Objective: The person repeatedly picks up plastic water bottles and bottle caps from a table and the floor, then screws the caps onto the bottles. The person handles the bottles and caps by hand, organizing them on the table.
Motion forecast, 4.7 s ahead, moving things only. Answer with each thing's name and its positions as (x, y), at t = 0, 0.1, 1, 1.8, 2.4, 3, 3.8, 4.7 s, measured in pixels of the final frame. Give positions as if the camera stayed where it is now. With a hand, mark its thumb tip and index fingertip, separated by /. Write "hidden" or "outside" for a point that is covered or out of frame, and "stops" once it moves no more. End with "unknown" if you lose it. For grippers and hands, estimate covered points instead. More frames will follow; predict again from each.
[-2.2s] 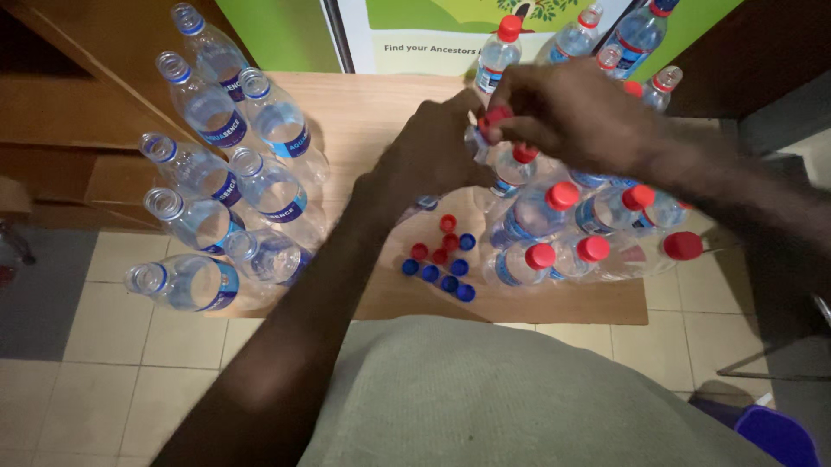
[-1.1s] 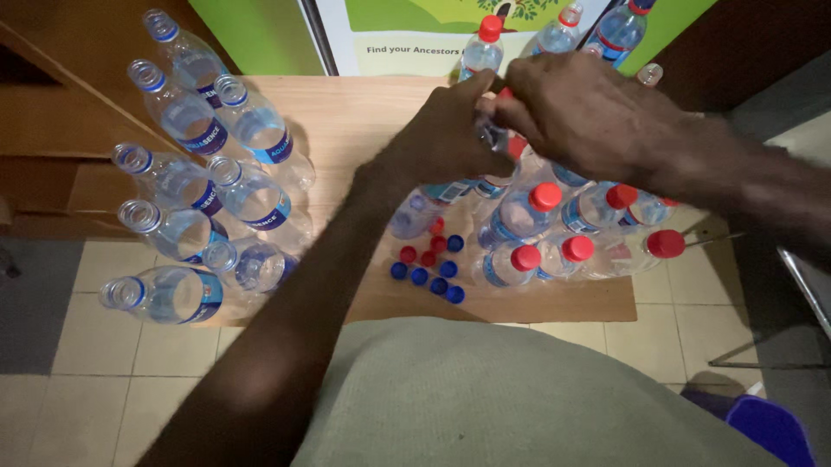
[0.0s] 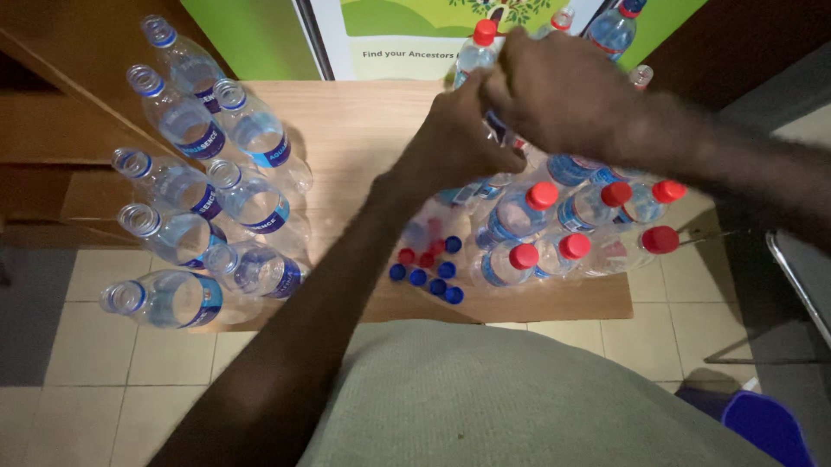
tall bluish bottle with blue label: (460, 191) (457, 195) (437, 203) (429, 157) (433, 124) (431, 75) outside outside
red bottle cap: hidden hidden hidden (459, 73) (461, 23) outside outside outside
small clear bottle with blue label: (552, 30) (552, 30) (552, 30) (569, 21) (557, 44) (552, 36) outside (569, 156)
left hand: (522, 157)/(510, 86) (505, 163)/(510, 136) (485, 187)/(485, 165) (470, 133)/(457, 112) (475, 101)/(462, 79) (485, 50)/(449, 36) outside outside
right hand: (487, 73)/(509, 56) (483, 94)/(495, 69) (476, 115)/(464, 82) outside (568, 16)/outside (569, 12)/outside outside (510, 183)/(489, 149)

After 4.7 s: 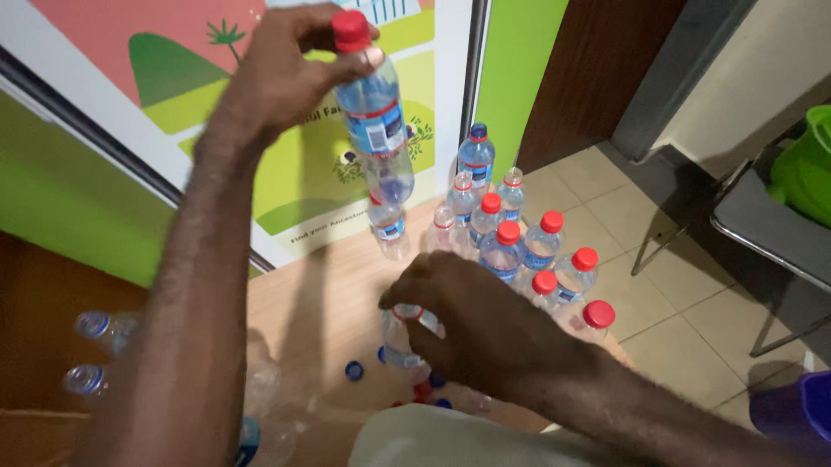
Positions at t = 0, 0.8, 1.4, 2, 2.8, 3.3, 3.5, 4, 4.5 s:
tall bluish bottle with blue label: (377, 127) (406, 144) (404, 187) (410, 193) (429, 198) stops
red bottle cap: (351, 30) (398, 80) (399, 140) (405, 149) (405, 172) (405, 172) (405, 172) hidden hidden
small clear bottle with blue label: (404, 341) (395, 336) (396, 339) (399, 338) (390, 347) (379, 382) (390, 415) outside outside
left hand: (381, 63)/(372, 39) (417, 109)/(407, 84) (413, 164)/(405, 142) (420, 172)/(415, 147) (382, 159)/(350, 103) (407, 417)/(390, 316) (431, 441)/(401, 352) outside outside
right hand: (412, 329)/(387, 306) (404, 325)/(385, 306) (405, 332)/(385, 311) (407, 333)/(385, 309) (397, 330)/(376, 312) (386, 362)/(371, 340) (387, 405)/(373, 380) outside outside

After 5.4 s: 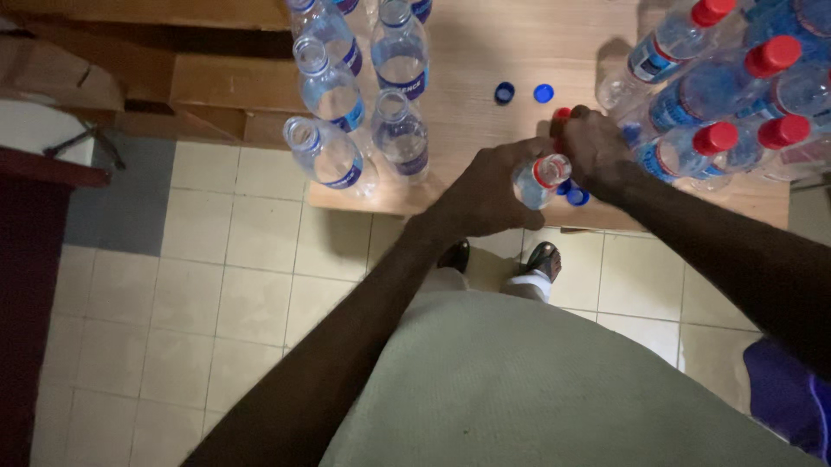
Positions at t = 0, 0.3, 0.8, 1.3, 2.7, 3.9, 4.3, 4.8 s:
small clear bottle with blue label: (532, 185) (538, 184) (550, 175) (571, 169) (586, 162) (577, 183) stops
red bottle cap: hidden (571, 97) (588, 137) (633, 136) (651, 131) (632, 161) (646, 149) (638, 151)
left hand: (539, 223)/(551, 152) (539, 226)/(556, 156) (561, 215)/(571, 148) (583, 207)/(590, 142) (596, 203)/(605, 146) (579, 223)/(597, 165) (604, 215)/(608, 161) (609, 211)/(616, 147)
right hand: (550, 149)/(558, 137) (564, 110)/(562, 94) (582, 153)/(601, 141) (647, 152)/(622, 122) (659, 146)/(638, 119) (638, 174)/(638, 145) (658, 115)/(666, 127) (647, 127)/(668, 157)

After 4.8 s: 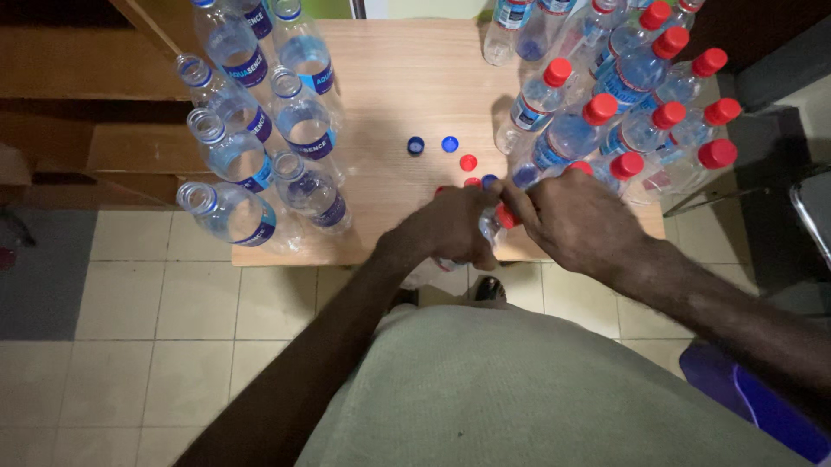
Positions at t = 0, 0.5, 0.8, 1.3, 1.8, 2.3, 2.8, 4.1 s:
small clear bottle with blue label: (470, 239) (472, 236) (478, 233) (464, 244) (501, 167) (492, 48) outside (532, 8)
red bottle cap: (508, 215) (506, 217) (503, 220) (509, 185) (516, 146) outside outside outside
clear bottle with red label: (580, 36) (580, 36) (580, 36) (580, 36) (580, 36) (580, 36) (580, 36) outside
left hand: (491, 267)/(497, 209) (481, 268)/(492, 224) (484, 273)/(500, 232) (497, 261)/(507, 220) (514, 203)/(521, 136) (531, 56)/outside outside outside
right hand: (509, 196)/(533, 220) (496, 224)/(527, 229) (504, 205)/(520, 225) (514, 181)/(507, 148) (528, 126)/(558, 112) (695, 62)/(686, 37) outside outside

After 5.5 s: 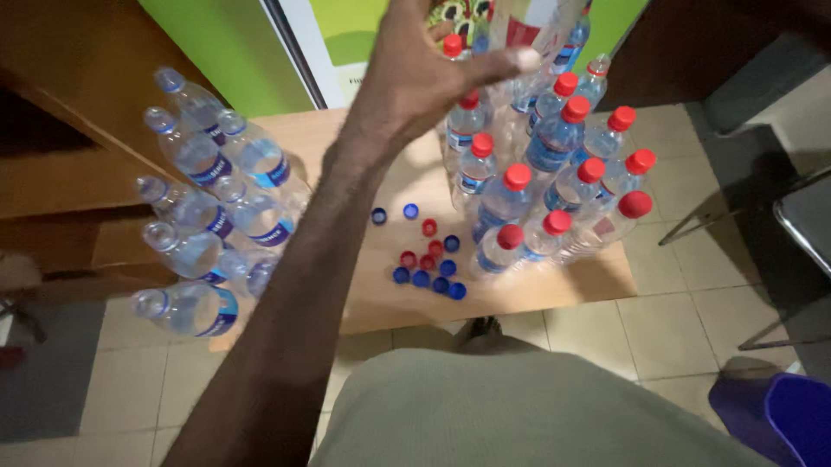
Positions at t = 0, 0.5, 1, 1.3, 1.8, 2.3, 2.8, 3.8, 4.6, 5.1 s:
clear bottle with red label: hidden (402, 130) (383, 333) (385, 355) (399, 353) (410, 325) (422, 307) (416, 306) (427, 297) (419, 311)
left hand: (523, 77)/outside (378, 223)/(345, 103) (332, 418)/(329, 341) (341, 433)/(341, 365) (349, 439)/(349, 360) (373, 388)/(367, 321) (393, 360)/(386, 296) (389, 359)/(380, 293) (399, 355)/(387, 285) (395, 363)/(389, 314)

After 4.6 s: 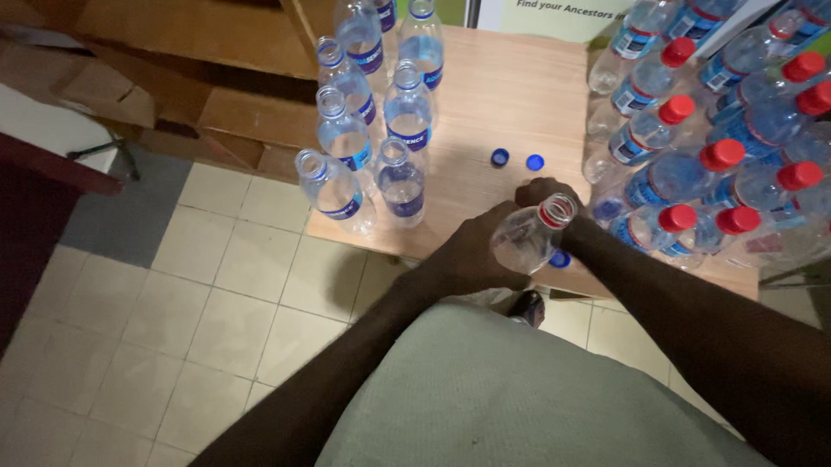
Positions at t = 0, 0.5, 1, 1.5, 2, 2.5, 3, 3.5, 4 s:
clear bottle with red label: (522, 243) (512, 255) (507, 255) (510, 258) (506, 276) (510, 286) (529, 277) (572, 137) outside
red bottle cap: hidden (542, 183) (581, 204) (561, 216) (561, 241) (558, 256) (593, 252) (631, 138) outside
left hand: (526, 288)/(524, 211) (517, 295)/(513, 244) (521, 289)/(511, 243) (512, 299)/(505, 242) (503, 316)/(501, 251) (501, 330)/(506, 282) (521, 321)/(533, 251) (598, 205)/(608, 109) outside
right hand: (517, 213)/(521, 206) (537, 195)/(537, 189) (573, 209)/(555, 200) (559, 203)/(550, 194) (565, 256)/(545, 223) (556, 264)/(566, 258) (560, 249)/(578, 263) (588, 175)/(627, 103) outside

